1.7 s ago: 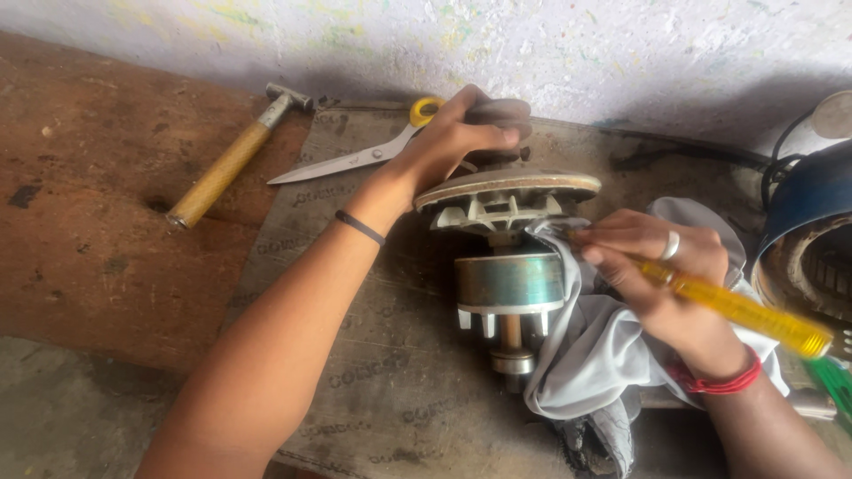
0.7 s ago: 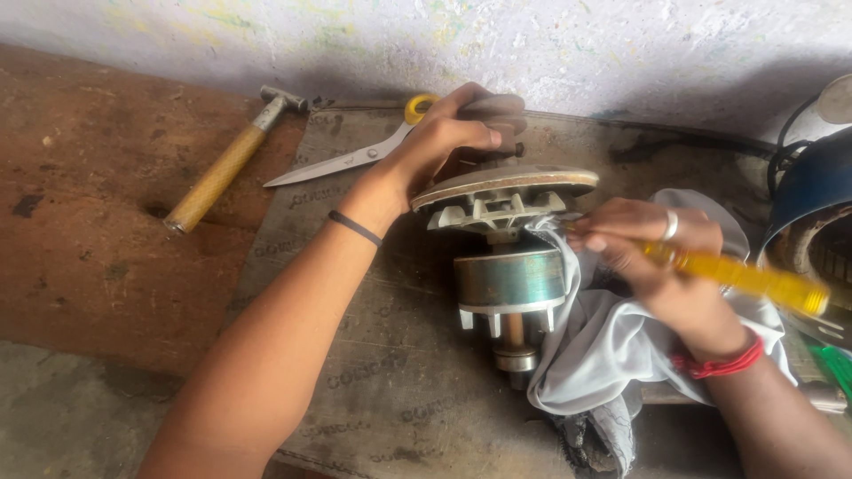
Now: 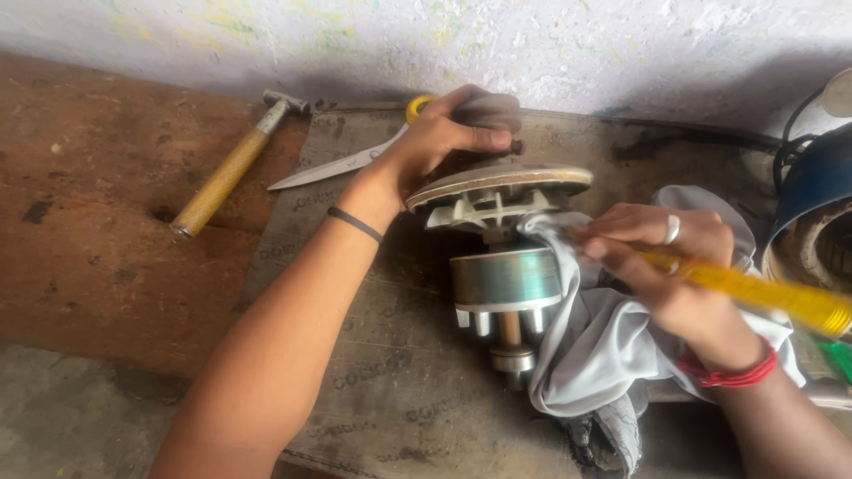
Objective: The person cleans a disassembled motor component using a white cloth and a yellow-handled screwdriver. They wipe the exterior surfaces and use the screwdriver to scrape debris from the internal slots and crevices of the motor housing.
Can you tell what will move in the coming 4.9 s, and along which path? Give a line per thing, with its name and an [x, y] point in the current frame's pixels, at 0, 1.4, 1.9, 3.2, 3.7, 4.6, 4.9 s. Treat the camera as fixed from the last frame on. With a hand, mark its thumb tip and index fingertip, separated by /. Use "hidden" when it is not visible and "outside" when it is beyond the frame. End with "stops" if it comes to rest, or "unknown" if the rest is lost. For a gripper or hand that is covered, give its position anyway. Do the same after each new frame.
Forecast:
yellow-handled screwdriver: [706, 275] [684, 353] [645, 322] [689, 273] [690, 255] [705, 236] [698, 249]
white cloth: [623, 335] [610, 334] [603, 350] [618, 335] [618, 340] [616, 335] [624, 336]
left hand: [505, 142]/[506, 109] [500, 133]/[510, 119] [503, 138]/[513, 118] [507, 150]/[509, 115] [504, 147]/[516, 114] [482, 144]/[503, 103] [494, 156]/[503, 108]
right hand: [599, 245]/[593, 247] [610, 296]/[604, 304] [564, 262]/[566, 273] [611, 245]/[606, 249] [585, 235]/[578, 235] [650, 225]/[636, 232] [615, 236]/[608, 237]

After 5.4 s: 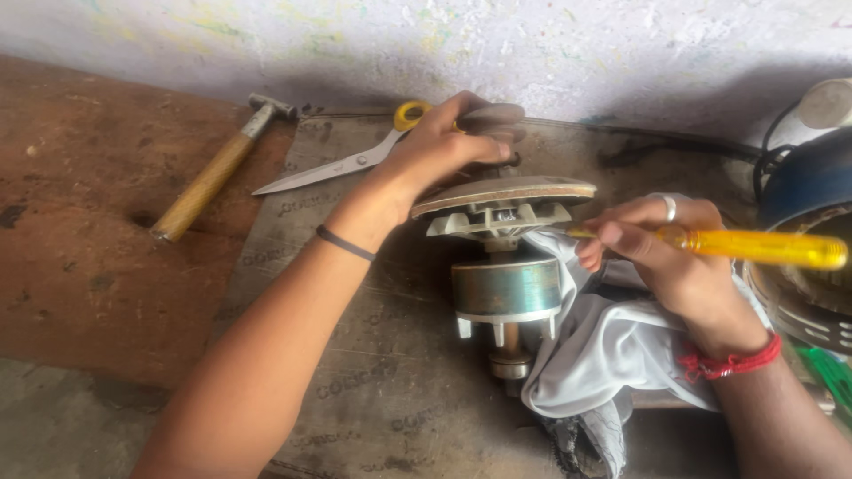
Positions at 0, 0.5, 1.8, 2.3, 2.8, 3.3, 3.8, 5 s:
yellow-handled screwdriver: [699, 241] [692, 237] [708, 234] [793, 269] [688, 137] [678, 198] [687, 164] [696, 130]
white cloth: [623, 339] [623, 336] [629, 334] [633, 322] stops
right hand: [608, 231]/[596, 239] [608, 229]/[599, 244] [619, 213]/[612, 224] [771, 197]/[704, 254] [580, 177]/[573, 178] [575, 217]/[589, 216] [605, 200]/[605, 187] [630, 166]/[626, 162]

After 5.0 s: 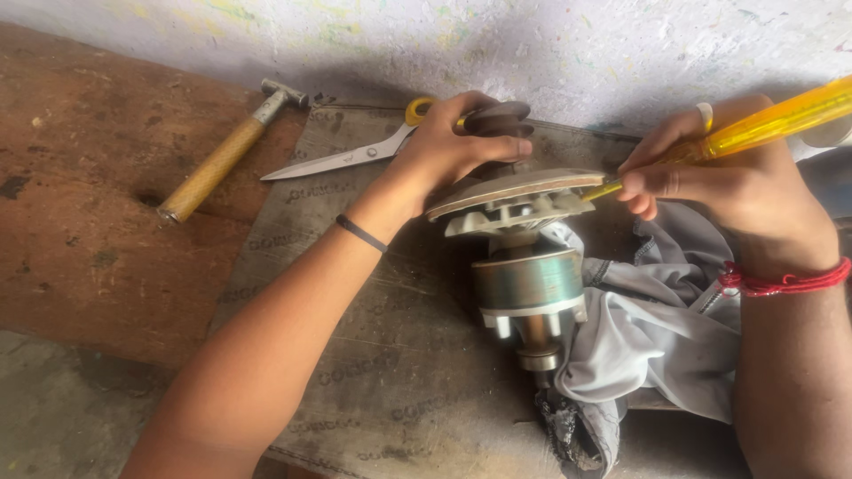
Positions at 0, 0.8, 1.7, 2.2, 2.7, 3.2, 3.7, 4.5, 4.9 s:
motor rotor assembly with end cover and pulley: [519, 242] [506, 246] [505, 245] [501, 244] [505, 244] [506, 248] [495, 248] [485, 251] [483, 249]
yellow-handled screwdriver: [712, 146] [695, 172] [684, 191] [671, 182] [732, 160] [702, 180] [725, 212] [711, 219] [650, 200]
left hand: [522, 156]/[508, 125] [520, 157]/[517, 118] [519, 156]/[515, 117] [522, 157]/[509, 122] [527, 158]/[509, 115] [524, 159]/[493, 155] [516, 153]/[517, 124] [516, 163]/[511, 125] [513, 158]/[511, 126]
right hand: [646, 177]/[643, 173] [600, 210]/[589, 201] [683, 167]/[686, 173] [654, 136]/[664, 163] [747, 86]/[753, 102] [718, 103]/[732, 134] [757, 183]/[717, 193] [749, 181]/[723, 191] [670, 155]/[677, 176]

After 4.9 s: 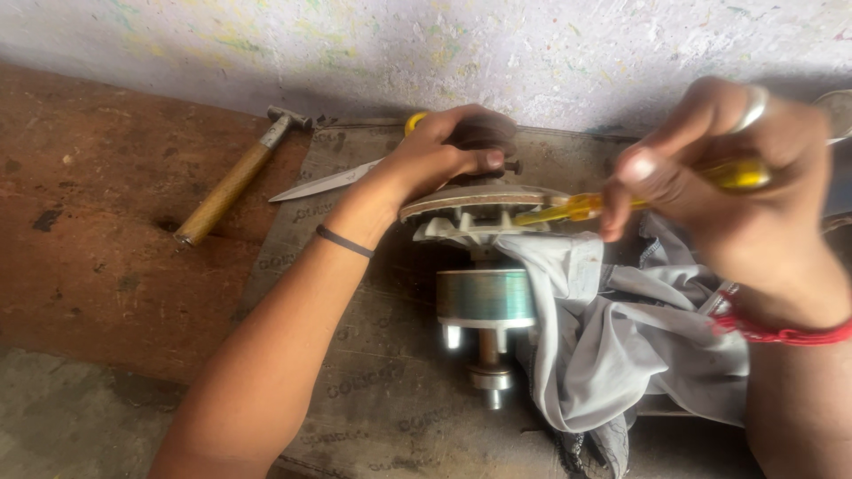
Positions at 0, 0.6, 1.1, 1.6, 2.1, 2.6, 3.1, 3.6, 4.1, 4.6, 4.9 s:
motor rotor assembly with end cover and pulley: [483, 254] [494, 251] [504, 248] [504, 253] [483, 252] [478, 255] [484, 254] [482, 255] [475, 260] [515, 219] [513, 230]
yellow-handled screwdriver: [626, 201] [664, 186] [705, 337] [723, 270] [791, 237] [639, 266] [594, 281] [678, 329] [613, 294] [666, 243] [696, 213]
white cloth: [632, 330] [632, 330] [632, 330] [645, 328] [649, 316] [625, 329] [653, 325] stops
left hand: [505, 163]/[505, 131] [509, 159]/[508, 134] [513, 161]/[511, 130] [512, 162]/[507, 123] [495, 148]/[516, 123] [506, 163]/[507, 143] [503, 157]/[505, 143] [511, 121]/[493, 92] [503, 138]/[502, 162] [482, 107]/[477, 134] [516, 171]/[514, 152]
right hand: [642, 155]/[651, 176] [725, 107]/[710, 151] [593, 279]/[606, 248] [663, 276]/[682, 273] [730, 220]/[736, 213] [587, 275]/[601, 233] [547, 275]/[577, 278] [557, 266]/[561, 267] [559, 299]/[554, 260] [601, 182]/[605, 162] [659, 205]/[664, 186]

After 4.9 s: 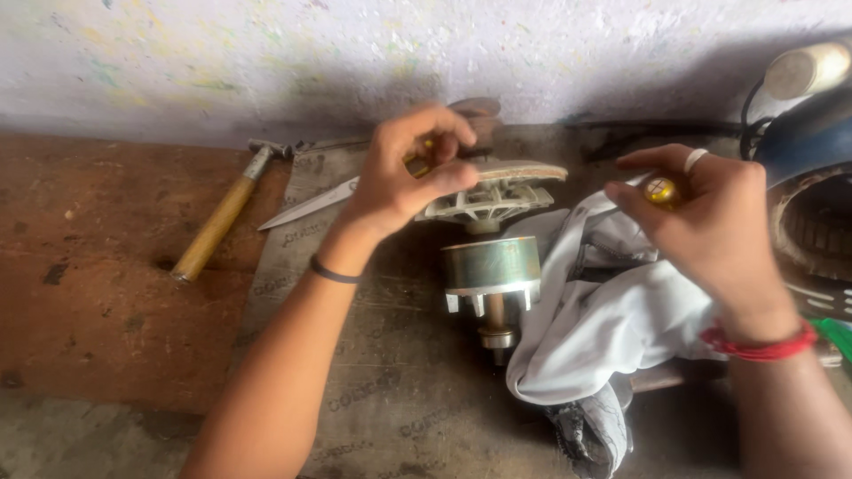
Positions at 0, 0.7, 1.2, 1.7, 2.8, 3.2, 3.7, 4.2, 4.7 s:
motor rotor assembly with end cover and pulley: [486, 226] [484, 230] [473, 225] [467, 227] [439, 317] stops
yellow-handled screwdriver: [660, 190] [820, 271] [653, 221] [679, 217] [766, 280] [733, 370] [722, 248] [827, 220] [773, 348]
white cloth: [626, 309] [626, 309] [626, 309] [626, 309] [622, 323] [610, 286] [596, 302] [602, 298] [615, 303]
left hand: [474, 170]/[475, 151] [452, 207]/[484, 130] [419, 202]/[442, 163] [445, 196]/[471, 153] [514, 362]/[547, 373] [530, 174]/[538, 157] [513, 170]/[529, 165] [409, 117]/[438, 107] [538, 298]/[518, 294]
right hand: [624, 187]/[627, 168] [624, 319]/[631, 285] [630, 221]/[662, 232] [640, 217]/[643, 208] [815, 233]/[798, 236] [807, 353]/[789, 337] [796, 244]/[793, 240] [820, 217]/[810, 218] outside/[847, 206]

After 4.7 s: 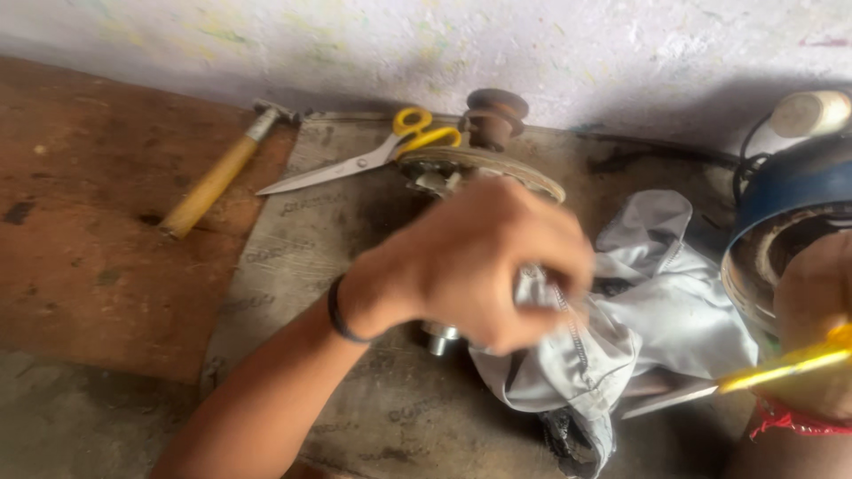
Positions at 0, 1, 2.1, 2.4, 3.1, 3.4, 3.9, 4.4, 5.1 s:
motor rotor assembly with end cover and pulley: [479, 166] [479, 166] [479, 166] [479, 166] [502, 193] [505, 195] [498, 191] [492, 191] [502, 187]
yellow-handled screwdriver: [759, 377] [726, 247] [662, 350] [625, 324] [655, 322] [632, 315] [695, 229] [666, 169] [680, 165]
white cloth: [619, 319] [580, 296] [574, 317] [564, 319] [568, 320] [565, 322] [576, 318] [571, 321] [563, 321]
left hand: [559, 303]/[539, 298] [576, 226]/[565, 235] [494, 137]/[472, 161] [452, 89]/[451, 107] [489, 213]/[531, 122] [483, 210]/[535, 134] [480, 218]/[512, 147] [472, 224]/[506, 128] [481, 220]/[508, 146]
right hand: [851, 246]/[841, 253] [783, 220]/[767, 228] [715, 378]/[695, 364] [651, 333]/[657, 323] [709, 332]/[680, 327] [681, 326]/[703, 313] [799, 218]/[766, 219] [671, 144]/[655, 173] [675, 120]/[641, 175]

